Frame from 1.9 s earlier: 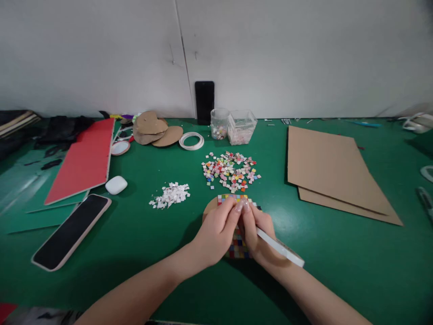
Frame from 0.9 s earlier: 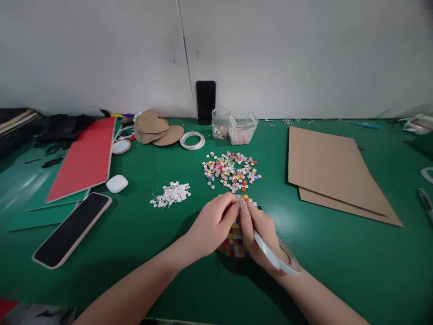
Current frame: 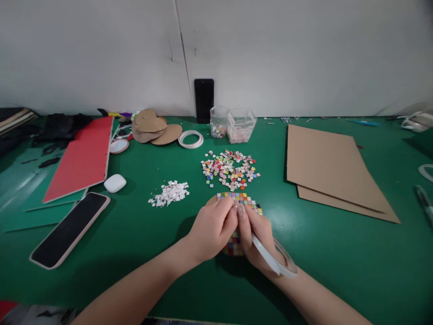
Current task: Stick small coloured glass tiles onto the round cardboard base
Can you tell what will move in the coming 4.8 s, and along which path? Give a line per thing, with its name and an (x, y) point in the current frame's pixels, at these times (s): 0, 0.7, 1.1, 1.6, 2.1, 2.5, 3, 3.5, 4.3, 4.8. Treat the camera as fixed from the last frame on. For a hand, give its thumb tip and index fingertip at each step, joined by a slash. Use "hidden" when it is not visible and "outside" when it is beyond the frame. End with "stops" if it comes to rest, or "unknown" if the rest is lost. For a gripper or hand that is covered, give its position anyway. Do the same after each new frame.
white double-sided tape roll: (275, 255) (271, 258) (275, 253) (276, 251) (272, 257) (276, 249) (278, 247) (277, 248) (285, 241) (279, 243)
left hand: (234, 208)/(229, 221) (234, 206)/(231, 220) (238, 204)/(236, 218) (233, 207)/(230, 218) (233, 208)/(232, 218) (234, 202)/(236, 215) (234, 199)/(237, 217) (233, 207)/(231, 218) (238, 202)/(232, 220) (223, 184)/(226, 197)
right hand: (237, 211)/(237, 227) (239, 212)/(236, 227) (240, 210)/(234, 221) (237, 212)/(235, 225) (238, 214)/(239, 229) (237, 209)/(234, 221) (241, 208)/(232, 218) (236, 208)/(237, 223) stops

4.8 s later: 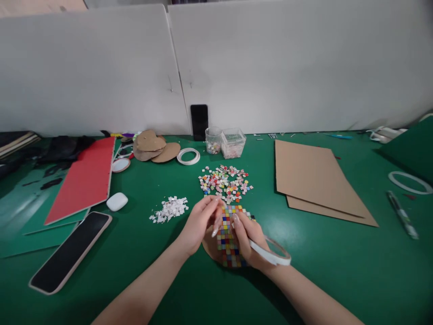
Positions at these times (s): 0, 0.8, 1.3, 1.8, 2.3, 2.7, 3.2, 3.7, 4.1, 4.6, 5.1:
white double-sided tape roll: (271, 250) (264, 243) (264, 237) (265, 234) (263, 236) stops
left hand: (220, 198)/(223, 210) (211, 193)/(210, 205) (201, 188)/(203, 198) (195, 183)/(193, 193) (184, 190)/(176, 199) (182, 201)/(171, 206) (177, 196)/(166, 206) (175, 197)/(163, 203) (178, 199)/(168, 202) (182, 195)/(170, 199) (198, 206)/(187, 204)
right hand: (235, 221)/(232, 232) (233, 212)/(236, 225) (237, 206)/(239, 218) (238, 205)/(240, 217) (235, 207)/(240, 220) (234, 206)/(239, 219) (234, 206)/(239, 219) (234, 206)/(239, 219) (234, 206)/(239, 219) (235, 206)/(239, 219) (232, 209)/(234, 220)

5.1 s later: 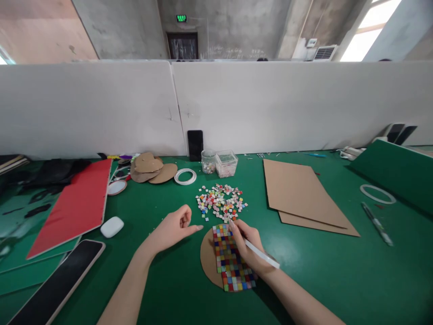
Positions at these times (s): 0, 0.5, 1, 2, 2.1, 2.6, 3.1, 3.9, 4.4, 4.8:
white double-sided tape roll: (262, 254) (255, 249) (247, 251) (223, 229) (223, 225) (223, 226) (223, 230) (224, 234) stops
left hand: (198, 225)/(187, 224) (229, 239)/(222, 248) (221, 230)/(216, 242) (202, 209)/(201, 217) (205, 210)/(203, 219) (210, 216)/(210, 226) (207, 209)/(206, 215) (214, 214)/(216, 228) (215, 217)/(216, 228) (217, 218)/(216, 228)
right hand: (231, 227)/(234, 238) (222, 235)/(226, 251) (229, 274)/(245, 286) (226, 234)/(216, 241) (224, 234)/(216, 240) (225, 231)/(223, 241) (225, 237)/(225, 247) stops

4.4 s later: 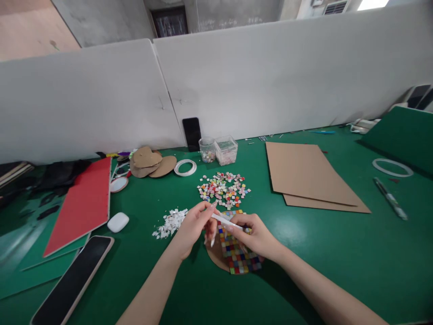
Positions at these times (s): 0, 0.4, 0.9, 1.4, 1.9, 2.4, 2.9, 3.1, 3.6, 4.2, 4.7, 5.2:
white double-sided tape roll: (227, 223) (228, 224) (230, 225) (225, 225) (224, 229) (242, 226) (238, 234) (238, 235) (281, 215) (286, 212) (233, 219) (237, 219)
left hand: (215, 206)/(218, 217) (217, 207)/(217, 217) (220, 211)/(217, 216) (212, 208)/(209, 202) (198, 198)/(196, 196) (242, 239)/(227, 201) (243, 241)/(227, 200) (239, 234)/(226, 200) (217, 222)/(216, 215) (210, 229)/(212, 234) (228, 245)/(231, 249) (226, 232)/(227, 241)
right hand: (227, 226)/(230, 237) (227, 227)/(230, 237) (227, 228)/(230, 239) (223, 237)/(218, 245) (221, 256)/(220, 261) (234, 221)/(239, 234) (227, 237)/(236, 252) (227, 236)/(239, 253) (263, 203)/(288, 227) (266, 194)/(279, 214) (221, 219)/(238, 236) (228, 222)/(237, 235)

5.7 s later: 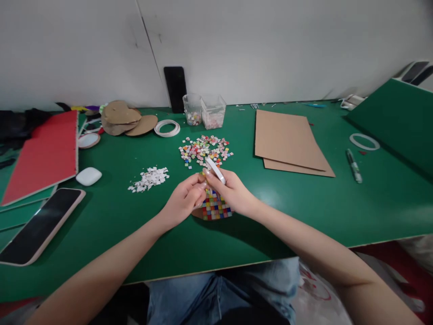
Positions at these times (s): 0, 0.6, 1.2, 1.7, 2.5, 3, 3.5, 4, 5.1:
white double-sided tape roll: (215, 172) (220, 182) (219, 186) (220, 183) (214, 189) stops
small glass tile: hidden (212, 191) (213, 195) (213, 192) (205, 189) (202, 191) (205, 204) (208, 200) hidden
left hand: (205, 183)/(206, 191) (211, 194)/(211, 202) (211, 202)/(209, 211) (210, 195)/(209, 207) (201, 188)/(202, 197) (203, 189)/(204, 202) (206, 193)/(202, 211) (207, 197)/(205, 219) (204, 202)/(205, 206)
right hand: (207, 175)/(211, 184) (215, 183)/(219, 197) (213, 189)/(218, 204) (214, 184)/(217, 201) (208, 190)/(208, 200) (207, 194)/(206, 214) (209, 212)/(203, 222) (209, 203)/(206, 222) (211, 201)/(218, 210)

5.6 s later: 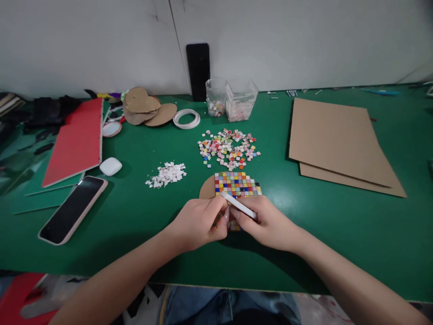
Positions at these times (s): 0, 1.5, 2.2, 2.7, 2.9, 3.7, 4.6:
white double-sided tape roll: (238, 206) (237, 199) (242, 193) (246, 196) (245, 195) (243, 191) (245, 196)
small glass tile: hidden (226, 202) (228, 205) (229, 206) (229, 208) (227, 204) (212, 185)
left hand: (222, 215)/(222, 219) (221, 209)/(219, 215) (223, 206)/(223, 218) (225, 207)/(224, 220) (227, 208)/(225, 220) (226, 207)/(224, 217) (211, 186)/(210, 195)
right hand: (235, 215)/(242, 227) (238, 204)/(239, 222) (236, 194)/(241, 211) (237, 196)/(241, 220) (234, 198)/(239, 217) (229, 202)/(239, 220) (241, 201)/(244, 218)

